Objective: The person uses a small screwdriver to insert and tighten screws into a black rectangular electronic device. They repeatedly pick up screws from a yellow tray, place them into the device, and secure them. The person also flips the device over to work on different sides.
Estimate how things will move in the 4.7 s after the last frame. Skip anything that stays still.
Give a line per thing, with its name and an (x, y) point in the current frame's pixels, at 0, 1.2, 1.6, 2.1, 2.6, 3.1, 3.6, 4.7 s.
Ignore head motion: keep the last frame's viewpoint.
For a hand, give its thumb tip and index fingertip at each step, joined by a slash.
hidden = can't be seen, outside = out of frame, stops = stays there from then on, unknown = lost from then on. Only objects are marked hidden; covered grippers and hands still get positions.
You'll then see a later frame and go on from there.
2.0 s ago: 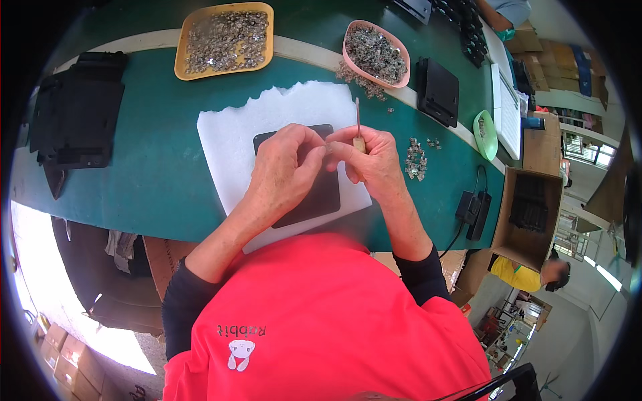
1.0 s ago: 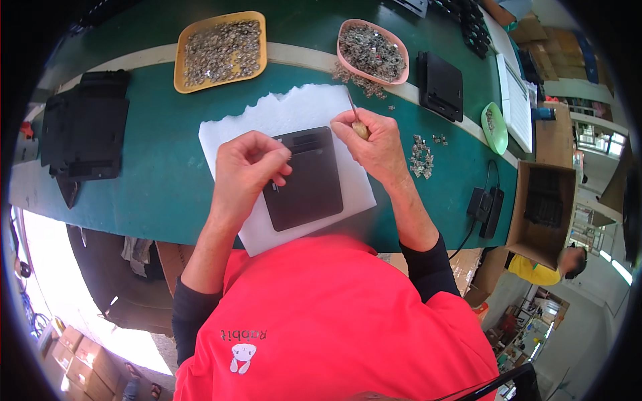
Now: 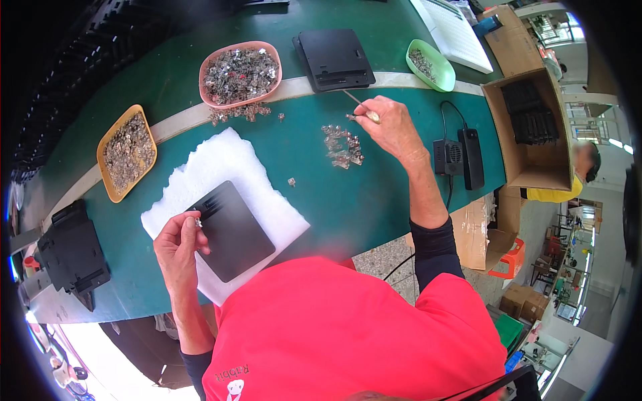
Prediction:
small wooden-handled screwdriver: (368, 112) (281, 185) (281, 183) (279, 183) (256, 171) (252, 166) (242, 169) (245, 181)
small metal clip: (198, 222) (204, 208) (204, 204) hidden hidden hidden hidden hidden
small metal clip: (350, 117) (268, 197) (268, 198) (260, 197) (245, 188) hidden hidden hidden
left hand: (190, 217)/(198, 214) (202, 212)/(200, 205) (202, 208)/(200, 206) (210, 219)/(205, 205) (222, 224)/(213, 205) stops
right hand: (359, 115)/(361, 111) (271, 198)/(274, 196) (271, 197)/(271, 193) (264, 197)/(266, 198) (245, 185)/(250, 189) (251, 178)/(263, 177) (249, 179)/(262, 171) (248, 186)/(246, 178)

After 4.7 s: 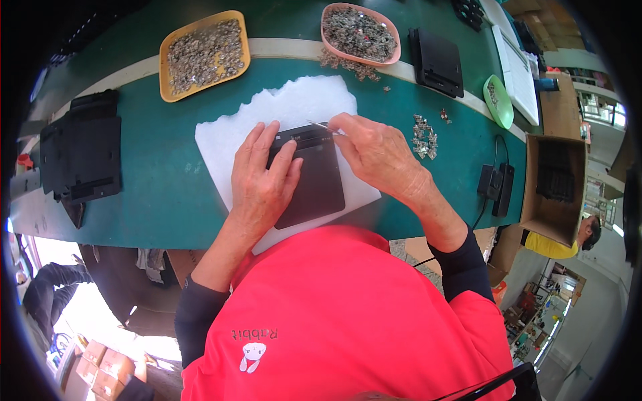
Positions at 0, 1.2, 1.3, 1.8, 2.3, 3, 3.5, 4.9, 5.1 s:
small wooden-handled screwdriver: (336, 131) (316, 139) (314, 138) (314, 138) (311, 138) (314, 137) (318, 136) (307, 135) (307, 134)
left hand: (290, 162)/(291, 141) (280, 164)/(283, 143) (280, 164)/(284, 142) (279, 165)/(285, 146) (276, 164)/(280, 143) (274, 163)/(281, 137) (274, 163)/(276, 140) (271, 161)/(275, 140) (269, 161)/(277, 140)
right hand: (338, 138)/(338, 130) (320, 143)/(316, 138) (323, 140)/(320, 135) (313, 137)/(317, 135) (311, 137)/(314, 136) (316, 137)/(321, 135) (320, 138)/(326, 133) (310, 133)/(319, 132) (310, 134)/(319, 133)

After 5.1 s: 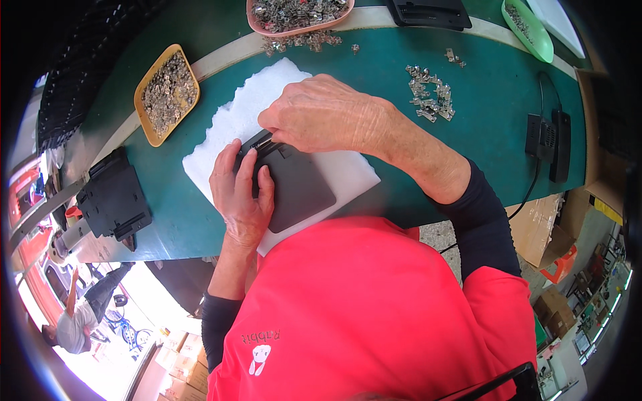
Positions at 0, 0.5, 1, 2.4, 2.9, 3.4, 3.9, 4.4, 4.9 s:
small wooden-handled screwdriver: (278, 133) (275, 136) (290, 133) hidden (339, 136) (300, 124) (291, 119) stops
left hand: (257, 167)/(252, 148) (257, 167)/(253, 148) (262, 158)/(255, 140) (280, 167)/(262, 152) (274, 158)/(257, 142) (269, 148)/(246, 125) (265, 129)/(248, 120) (272, 131)/(258, 136) (269, 130)/(258, 134)
right hand: (279, 132)/(291, 126) (289, 131)/(291, 127) (305, 126)/(301, 126) (295, 159)/(297, 158) (330, 143)/(333, 129) (295, 127)/(296, 116) (316, 130)/(292, 113) (326, 132)/(293, 110) (330, 139)/(289, 113)

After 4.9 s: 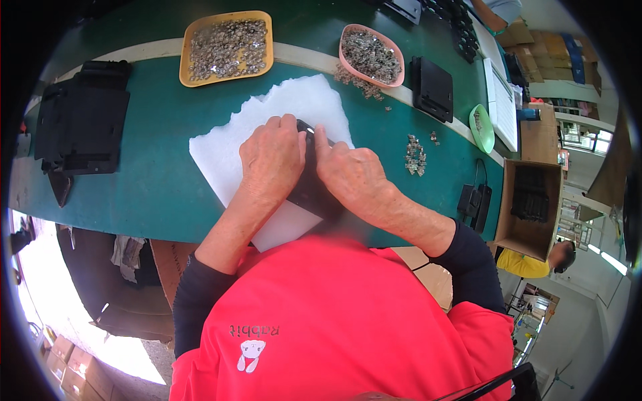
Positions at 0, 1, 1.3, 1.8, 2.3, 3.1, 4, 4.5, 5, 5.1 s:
black rectangular plastic device: (310, 175) (313, 174) (312, 174) (314, 177) (312, 174) (312, 175) (315, 173) (312, 145) (299, 158) (297, 159)
small wooden-handled screwdriver: (316, 133) (321, 134) (319, 133) (316, 132) (318, 132) (316, 133) (338, 139) (363, 154) (346, 174) (344, 177)
left hand: (302, 135)/(289, 134) (303, 138)/(290, 132) (303, 138)/(291, 134) (304, 139)/(291, 135) (300, 136)/(288, 131) (301, 140)/(289, 135) (301, 136)/(292, 128) (236, 69)/(239, 68) (242, 63)/(243, 62) (242, 62)/(244, 58)
right hand: (341, 164)/(320, 130) (350, 154)/(328, 129) (350, 156)/(326, 129) (335, 151)/(335, 144) (344, 151)/(328, 135) (334, 153)/(326, 135) (322, 143)/(343, 147) (350, 139)/(345, 148) (333, 175)/(336, 192) (331, 176)/(334, 194)

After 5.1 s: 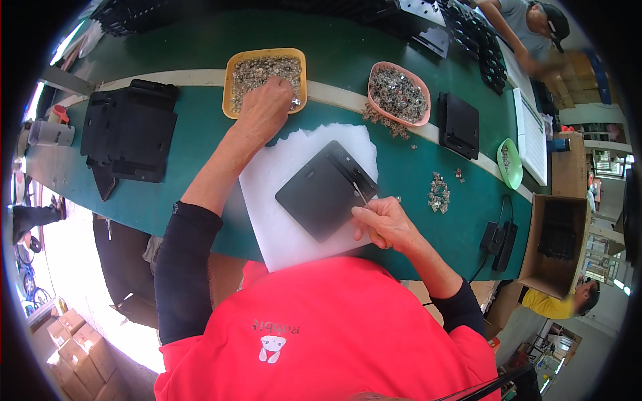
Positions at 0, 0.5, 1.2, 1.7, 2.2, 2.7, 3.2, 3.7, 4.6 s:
black rectangular plastic device: (326, 190) (325, 190) (326, 193) (326, 193) (326, 194) (326, 194) (324, 200) (344, 183) (296, 173)
small wooden-handled screwdriver: (368, 210) (367, 209) (362, 211) (365, 213) (344, 168) (338, 164) (360, 160) (381, 157) (347, 202)
left hand: (279, 96)/(281, 92) (307, 145)/(304, 145) (319, 151)/(309, 151) (308, 155)/(308, 148) (312, 164)/(319, 154) (314, 165)/(315, 148) (314, 164)/(314, 149) (339, 145)/(330, 139) (318, 204)/(322, 188)
right hand: (356, 208)/(358, 224) (353, 212)/(354, 228) (352, 215)/(352, 229) (356, 218)/(351, 229) (357, 186)/(346, 165) (352, 183)/(339, 161) (331, 176)/(330, 172) (389, 166)/(382, 155) (353, 206)/(350, 204)

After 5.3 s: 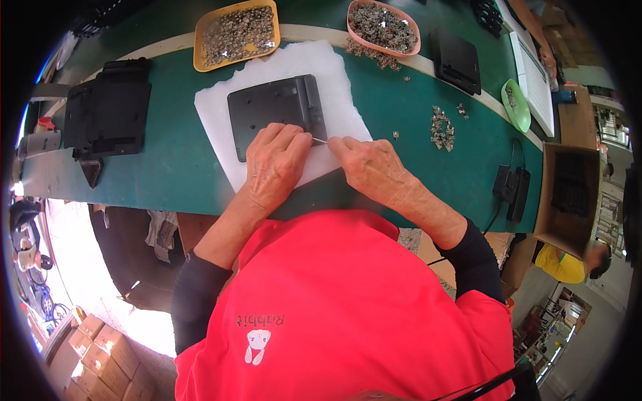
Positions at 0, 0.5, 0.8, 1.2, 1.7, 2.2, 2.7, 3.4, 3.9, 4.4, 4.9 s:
black rectangular plastic device: (276, 115) (276, 115) (276, 115) (276, 115) (276, 115) (276, 115) (276, 115) (276, 115) (280, 116) (401, 58) (495, 34)
small wooden-handled screwdriver: (334, 144) (329, 147) (328, 143) (375, 102) (370, 136) (335, 112) (348, 44) (281, 76) (343, 104) (482, 61) (539, 56)
left hand: (302, 146)/(306, 139) (299, 149)/(305, 140) (300, 147)/(309, 136) (304, 141)/(307, 125) (305, 145)/(309, 120) (307, 146)/(311, 122) (310, 145)/(315, 108) (310, 146)/(311, 116) (308, 141)/(313, 118) (323, 135)/(325, 105) (116, 113)/(103, 102)
right hand: (344, 157)/(341, 152) (341, 160)/(341, 159) (341, 159)/(338, 146) (356, 107)/(346, 105) (345, 134)/(344, 114) (318, 112)/(321, 95) (315, 60)/(320, 66) (281, 85)/(297, 82) (330, 108)/(335, 120) (462, 70)/(459, 62) (527, 48)/(527, 57)

